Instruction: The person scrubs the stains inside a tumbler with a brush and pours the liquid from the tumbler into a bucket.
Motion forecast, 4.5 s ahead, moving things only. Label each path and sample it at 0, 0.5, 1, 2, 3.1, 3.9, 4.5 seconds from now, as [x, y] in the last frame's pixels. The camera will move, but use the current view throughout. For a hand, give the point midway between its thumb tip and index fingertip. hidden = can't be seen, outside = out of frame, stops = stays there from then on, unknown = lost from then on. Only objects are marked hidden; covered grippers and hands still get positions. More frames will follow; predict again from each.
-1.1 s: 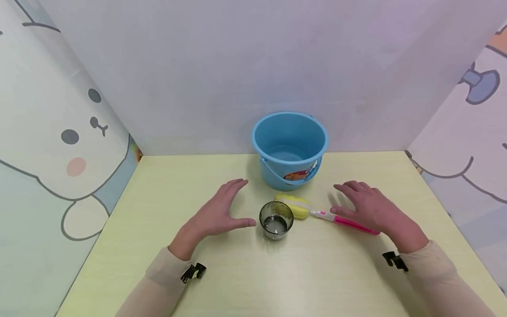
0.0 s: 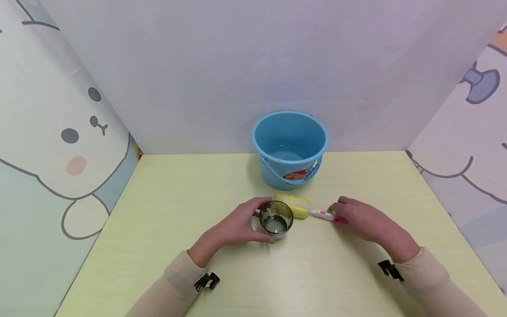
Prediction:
yellow sponge brush with pink handle: [325, 215] [324, 215] [327, 207] [343, 192] [307, 190] [297, 187] [296, 186]
right hand: [336, 224] [338, 225] [344, 216] [365, 198] [322, 190] [304, 188] [302, 185]

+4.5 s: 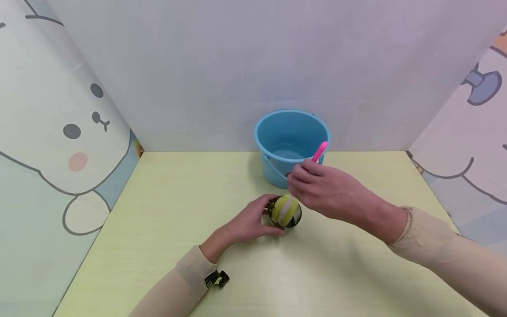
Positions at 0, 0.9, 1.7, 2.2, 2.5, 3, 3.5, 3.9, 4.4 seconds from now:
right hand: [306, 183] [309, 188] [304, 190] [306, 195] stops

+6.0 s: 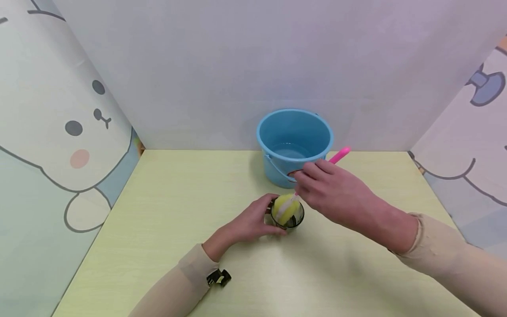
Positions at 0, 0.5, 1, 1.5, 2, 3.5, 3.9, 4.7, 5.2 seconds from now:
yellow sponge brush with pink handle: [309, 186] [318, 179] [327, 179] [329, 183] [326, 186] [326, 179] [335, 179] [333, 187] [324, 186]
right hand: [309, 189] [321, 186] [336, 190] [334, 194] [330, 197] [332, 185] [344, 186] [339, 194] [328, 194]

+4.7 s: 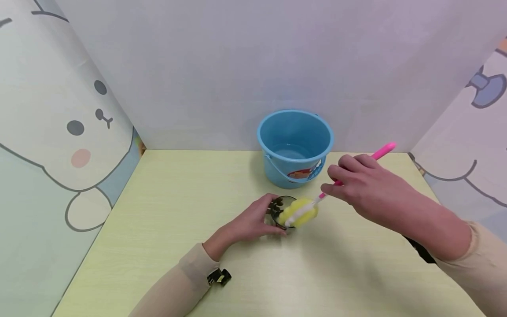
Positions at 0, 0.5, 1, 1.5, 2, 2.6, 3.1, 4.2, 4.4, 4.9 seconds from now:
yellow sponge brush with pink handle: [333, 188] [324, 186] [322, 184] [331, 184] [342, 186] [351, 187] [356, 187] [368, 188] [370, 188] [366, 192]
right hand: [339, 195] [328, 194] [328, 191] [341, 191] [353, 193] [360, 193] [365, 193] [378, 192] [380, 192] [375, 199]

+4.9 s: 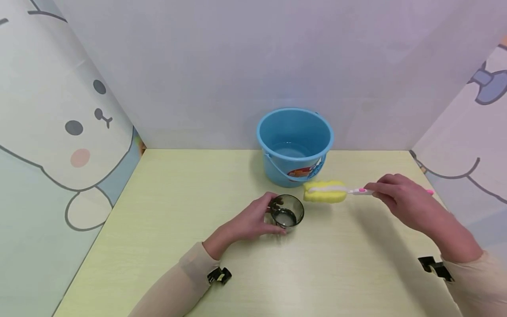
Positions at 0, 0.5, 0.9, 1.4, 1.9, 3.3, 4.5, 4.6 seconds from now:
yellow sponge brush with pink handle: [367, 191] [360, 197] [354, 201] [351, 206] stops
right hand: [376, 197] [368, 203] [361, 207] [360, 212] [358, 215] [354, 173] [340, 124] [339, 122]

